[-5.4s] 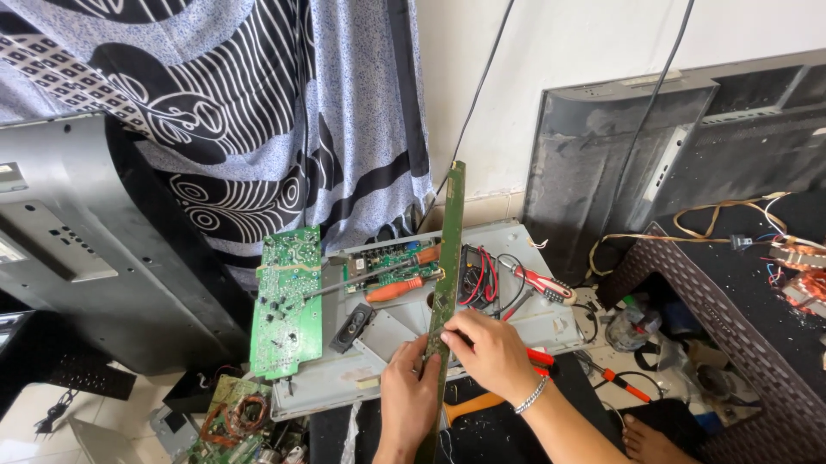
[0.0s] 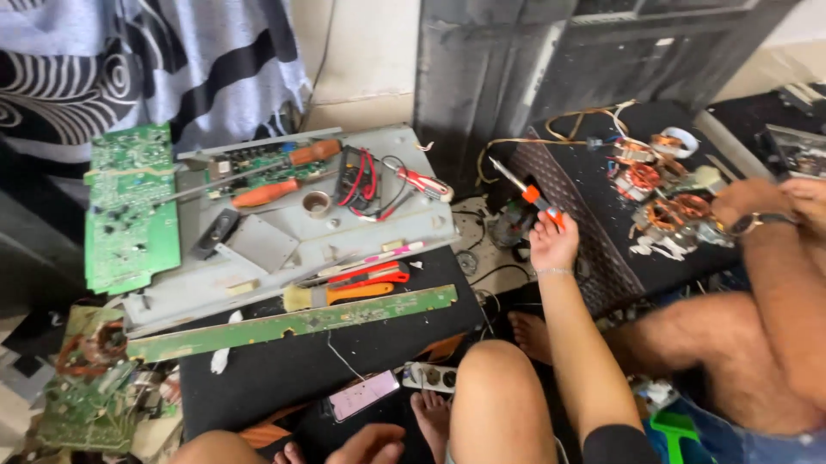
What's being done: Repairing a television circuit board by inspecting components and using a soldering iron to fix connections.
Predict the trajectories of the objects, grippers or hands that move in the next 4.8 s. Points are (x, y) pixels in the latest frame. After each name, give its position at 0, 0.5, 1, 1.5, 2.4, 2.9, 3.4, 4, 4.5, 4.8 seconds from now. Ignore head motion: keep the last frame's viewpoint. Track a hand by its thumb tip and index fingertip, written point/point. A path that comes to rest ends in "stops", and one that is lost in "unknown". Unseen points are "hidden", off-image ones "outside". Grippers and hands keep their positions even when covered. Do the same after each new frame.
long narrow green circuit board: (297, 324) (292, 351) (291, 338) (293, 335) (296, 338) (296, 338) (296, 338) (296, 338) (296, 336) (289, 334)
orange-handled soldering iron: (532, 195) (484, 149) (413, 283) (402, 301) (396, 299) (402, 293) (318, 358) (318, 351) (374, 281) (373, 290)
thin solder wire: (342, 358) (342, 358) (342, 358) (342, 358) (324, 378) (316, 363) (362, 427) (340, 381) (318, 378) (306, 357)
left hand: (387, 451)/(395, 436) (277, 364)/(273, 338) (297, 352)/(286, 327) (300, 349)/(287, 334) (311, 367)/(311, 367) (309, 401)/(307, 394) (344, 456)/(321, 455) (329, 400)/(326, 397) (301, 402)/(298, 398) (296, 374)/(298, 379)
right hand: (568, 212)/(555, 215) (533, 158)/(509, 158) (437, 266)/(423, 265) (420, 291)/(406, 290) (416, 288)/(403, 288) (423, 284)/(408, 283) (338, 395)/(323, 370) (335, 377)/(319, 370) (380, 331)/(364, 297) (371, 333)/(362, 306)

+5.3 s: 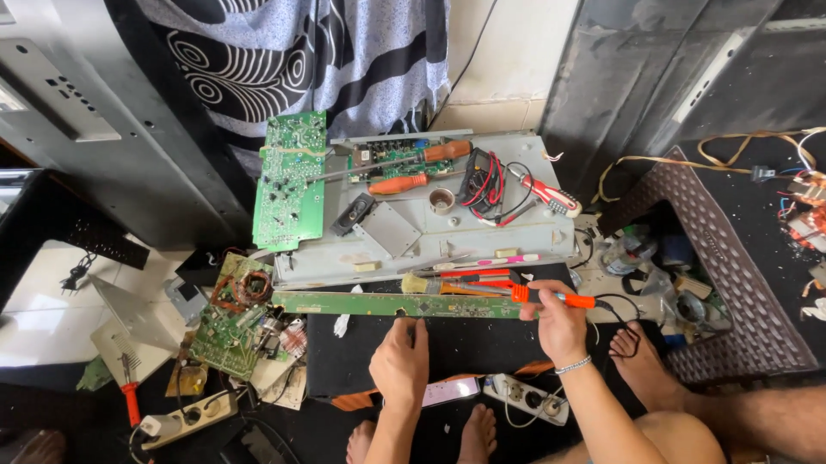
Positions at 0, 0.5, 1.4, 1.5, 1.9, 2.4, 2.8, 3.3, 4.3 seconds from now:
orange-handled soldering iron: (521, 294) (506, 305) stops
right hand: (547, 294)/(537, 287) (526, 301)/(516, 296) stops

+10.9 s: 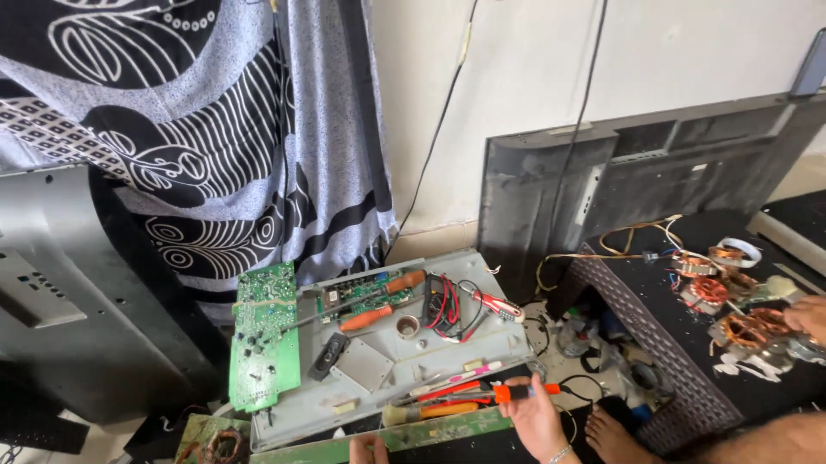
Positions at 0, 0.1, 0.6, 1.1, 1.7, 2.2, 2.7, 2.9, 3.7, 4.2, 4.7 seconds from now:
orange-handled soldering iron: (502, 394) (499, 395) (498, 397) (497, 411) (494, 415) (493, 418) stops
left hand: (378, 437)/(376, 438) (377, 434)/(375, 439) (407, 446)/(401, 448) (418, 452)/(413, 457) (421, 456)/outside (424, 457)/(417, 463) (424, 456)/(417, 461) (420, 454)/(415, 460) (420, 457)/(415, 463) (421, 459)/outside (409, 437)/(405, 435)
right hand: (535, 379)/(512, 384) (535, 372)/(507, 383) (517, 391)/(509, 394) (516, 398)/(507, 403) (512, 403)/(504, 410) (509, 404)/(497, 409) (509, 405)/(497, 410) stops

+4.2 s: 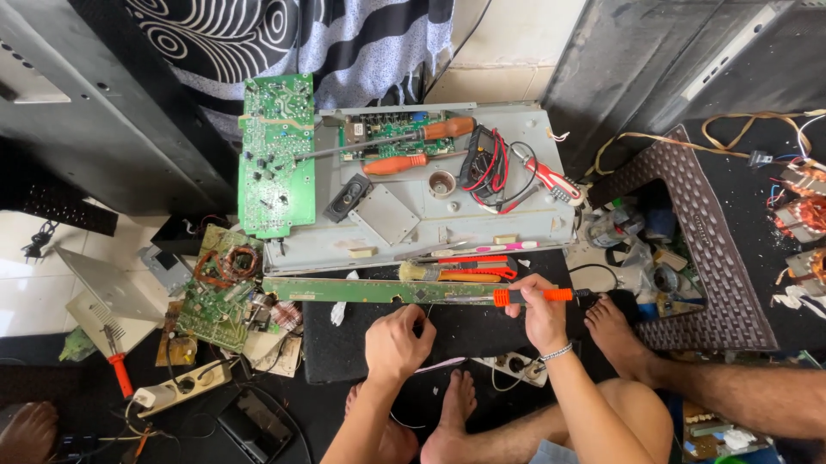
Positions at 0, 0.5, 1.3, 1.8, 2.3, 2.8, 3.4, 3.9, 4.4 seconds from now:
left hand: (423, 324)/(417, 329) (414, 304)/(410, 302) stops

